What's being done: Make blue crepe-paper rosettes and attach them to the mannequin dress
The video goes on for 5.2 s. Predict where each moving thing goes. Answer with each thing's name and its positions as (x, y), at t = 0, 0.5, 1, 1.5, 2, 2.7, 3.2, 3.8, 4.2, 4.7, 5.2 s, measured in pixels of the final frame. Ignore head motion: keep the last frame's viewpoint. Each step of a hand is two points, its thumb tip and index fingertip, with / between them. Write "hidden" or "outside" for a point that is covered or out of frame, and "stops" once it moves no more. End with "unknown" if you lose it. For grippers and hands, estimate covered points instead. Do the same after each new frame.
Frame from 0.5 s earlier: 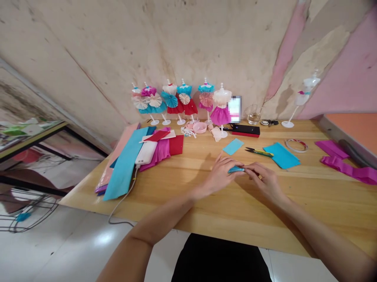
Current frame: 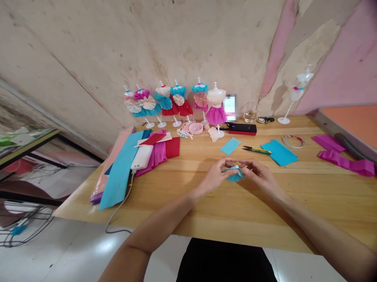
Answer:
pleated blue crepe-paper fan: (235, 174) (241, 173) (243, 176) (239, 177) (240, 178) (241, 178) (242, 179) (242, 183) (240, 182) (242, 175) (243, 172)
left hand: (238, 171)/(237, 162) (238, 170)/(235, 166) (239, 173)/(237, 170) (240, 174)/(240, 171) (240, 174)/(240, 171) (238, 175)/(240, 171) (240, 182)/(243, 171) (243, 193)/(246, 167) (244, 201)/(246, 164) (239, 172)/(239, 172) (237, 172)/(239, 173)
right hand: (244, 171)/(240, 164) (238, 177)/(241, 169) (246, 169)/(240, 172) (245, 172)/(244, 176) (245, 172)/(245, 178) (245, 170)/(245, 175) (246, 169)/(244, 175) (242, 174)/(242, 179) (242, 173)/(239, 176) (246, 170)/(245, 171) (242, 174)/(240, 174)

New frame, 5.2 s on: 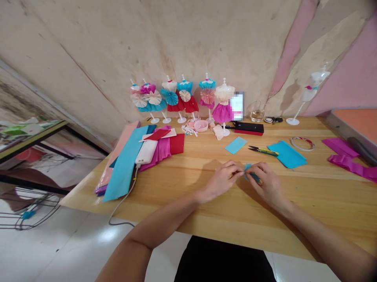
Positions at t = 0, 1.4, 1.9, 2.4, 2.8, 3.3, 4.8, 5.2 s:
pleated blue crepe-paper fan: (250, 173) (246, 182) (246, 181) (247, 182) (247, 183) stops
left hand: (244, 173)/(245, 174) (242, 173)/(242, 176) (242, 174)/(240, 179) (243, 175)/(243, 176) (242, 176)/(243, 179) (241, 177)/(242, 180) stops

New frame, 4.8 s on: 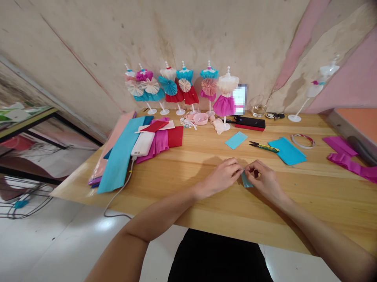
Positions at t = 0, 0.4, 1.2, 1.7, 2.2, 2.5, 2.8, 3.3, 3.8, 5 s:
pleated blue crepe-paper fan: (246, 179) (246, 180) (246, 178) (247, 178) (246, 180) (247, 181) (247, 179) (247, 174) (246, 173) (243, 171)
left hand: (243, 171)/(242, 176) (242, 173)/(240, 177) (242, 171)/(241, 175) (242, 173)/(240, 177) (243, 172)/(241, 177) (243, 173)/(242, 177) (243, 170)/(243, 173) (241, 162)/(241, 166) (211, 128)/(215, 129) unknown

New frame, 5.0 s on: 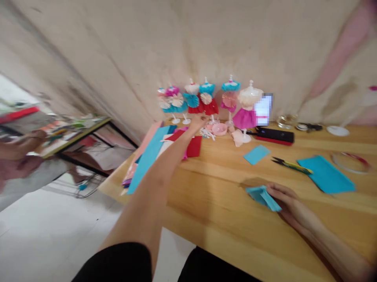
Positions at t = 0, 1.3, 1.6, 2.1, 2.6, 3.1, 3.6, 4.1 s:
pleated blue crepe-paper fan: (263, 197) (273, 205) (266, 196) (266, 197) (264, 196) (262, 196) (265, 197) (272, 196)
right hand: (269, 192)/(267, 193) (287, 199)/(277, 196) (270, 208)/(278, 193) (282, 197)/(279, 198) (277, 200)/(270, 198) (267, 204)/(267, 198) (273, 198)/(271, 198) (275, 198)/(270, 203)

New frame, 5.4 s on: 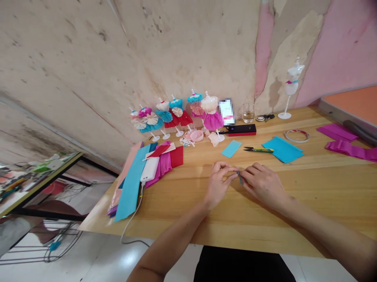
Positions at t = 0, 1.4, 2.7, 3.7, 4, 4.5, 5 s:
right hand: (244, 178)/(243, 178) (244, 172)/(240, 166) (245, 173)/(242, 171) (245, 172)/(244, 170) stops

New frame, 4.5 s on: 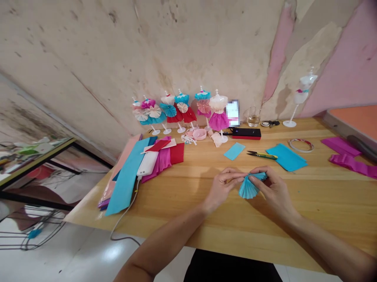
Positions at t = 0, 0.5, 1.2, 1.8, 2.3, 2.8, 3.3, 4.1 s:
right hand: (252, 178)/(251, 174) (250, 178)/(252, 174) (250, 178)/(250, 176) (251, 184)/(248, 181) stops

